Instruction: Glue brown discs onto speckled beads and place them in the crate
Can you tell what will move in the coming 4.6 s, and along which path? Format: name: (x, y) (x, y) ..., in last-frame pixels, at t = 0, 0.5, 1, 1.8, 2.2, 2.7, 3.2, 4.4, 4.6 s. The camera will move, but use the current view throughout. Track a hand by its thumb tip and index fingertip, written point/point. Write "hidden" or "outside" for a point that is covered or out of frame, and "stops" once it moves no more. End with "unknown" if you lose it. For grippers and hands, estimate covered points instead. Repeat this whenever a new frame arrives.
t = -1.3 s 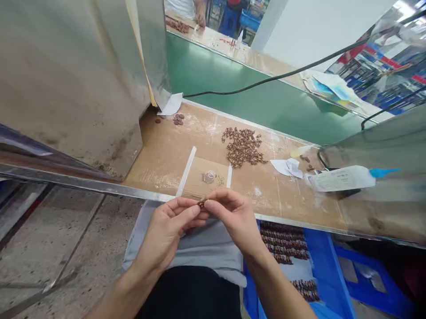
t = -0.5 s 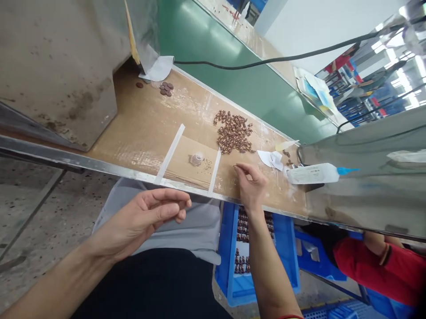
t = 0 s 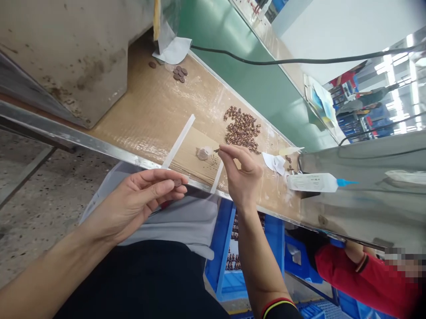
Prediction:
speckled brown bead: (216, 151) (207, 150) (207, 150) (204, 146) (207, 147) (195, 174) (188, 178) (185, 182) (189, 181)
brown disc: (178, 183) (173, 183) (171, 183) (170, 181) (172, 179) (186, 178) (180, 180) (182, 184) (187, 184)
left hand: (177, 181)/(179, 177) (174, 185)/(176, 179) (172, 182)/(175, 177) (170, 181)/(173, 175) (172, 179)/(175, 173) (180, 179)/(182, 176) (179, 178)/(179, 176) (184, 178)/(180, 178) (188, 179)/(182, 179)
right hand: (224, 151)/(219, 148) (216, 150)/(206, 150) (215, 150)/(206, 150) (213, 146)/(203, 145) (217, 147)/(209, 146) (200, 177)/(201, 173) (194, 178)/(195, 174) (194, 188)/(192, 181) (197, 188)/(196, 181)

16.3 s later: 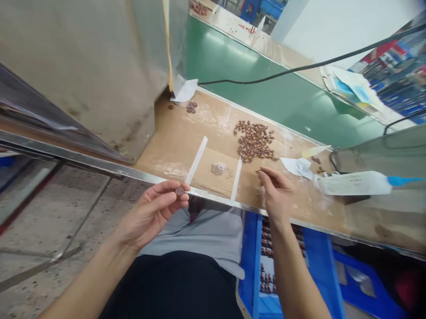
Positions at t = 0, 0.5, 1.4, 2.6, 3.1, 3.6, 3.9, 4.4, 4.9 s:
speckled brown bead: (258, 172) (223, 166) (218, 167) (217, 165) (222, 166) (213, 191) (212, 192) (208, 195) (215, 188)
brown disc: (180, 191) (179, 200) (177, 201) (176, 201) (181, 197) (201, 198) (202, 197) (203, 197) (206, 197)
left hand: (179, 196)/(178, 187) (179, 203)/(181, 198) (176, 202)/(179, 197) (175, 201)/(177, 198) (179, 198)/(182, 191) (199, 198)/(200, 192) (203, 197)/(201, 195) stops
right hand: (261, 172)/(261, 168) (231, 166)/(223, 165) (226, 166)/(217, 166) (225, 165)/(216, 164) (231, 165)/(224, 163) (217, 192)/(216, 187) (216, 194)/(216, 189) (214, 195)/(212, 191) (219, 190)/(220, 184)

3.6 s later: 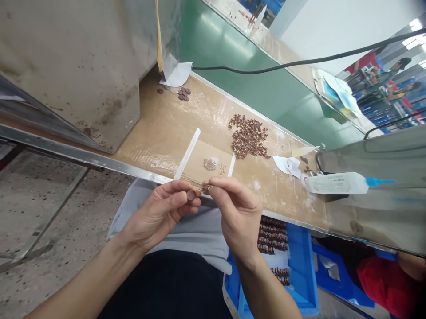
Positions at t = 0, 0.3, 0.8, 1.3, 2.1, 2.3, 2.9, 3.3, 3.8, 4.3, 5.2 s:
speckled brown bead: (206, 188) (204, 190) (199, 192) (207, 185) (194, 208) (192, 210) (202, 198) (199, 196) (197, 195) (191, 194) (191, 197)
brown disc: (191, 195) (193, 194) (194, 195) (197, 194) (191, 213) (190, 215) (175, 202) (175, 199) (183, 198) (183, 198) (187, 200)
left hand: (189, 195)/(190, 188) (193, 195)/(191, 191) (195, 194)/(189, 190) (196, 195)/(189, 191) (194, 221)/(187, 213) (196, 223)/(187, 216) (172, 204)/(180, 196) (171, 198)/(179, 194) (180, 196)/(180, 194) (180, 196)/(181, 193) (185, 197)/(182, 194)
right hand: (210, 189)/(209, 183) (209, 192)/(209, 186) (207, 192)/(204, 188) (212, 187)/(213, 180) (196, 205)/(193, 202) (195, 209)/(192, 205) (205, 197)/(205, 192) (203, 196)/(204, 191) (197, 196)/(198, 190) (197, 195)/(193, 191) (199, 201)/(197, 196)

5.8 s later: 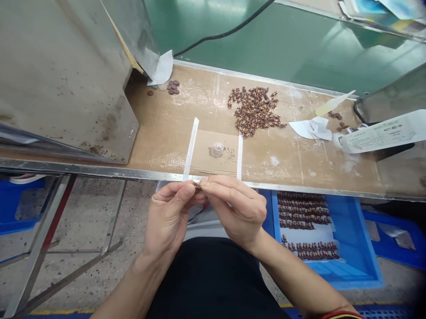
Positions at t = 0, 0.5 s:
speckled brown bead: (198, 185) (243, 159)
brown disc: (197, 188) (239, 161)
left hand: (197, 185)/(193, 185) (195, 167)/(203, 168)
right hand: (206, 195)/(201, 187) (255, 161)/(248, 157)

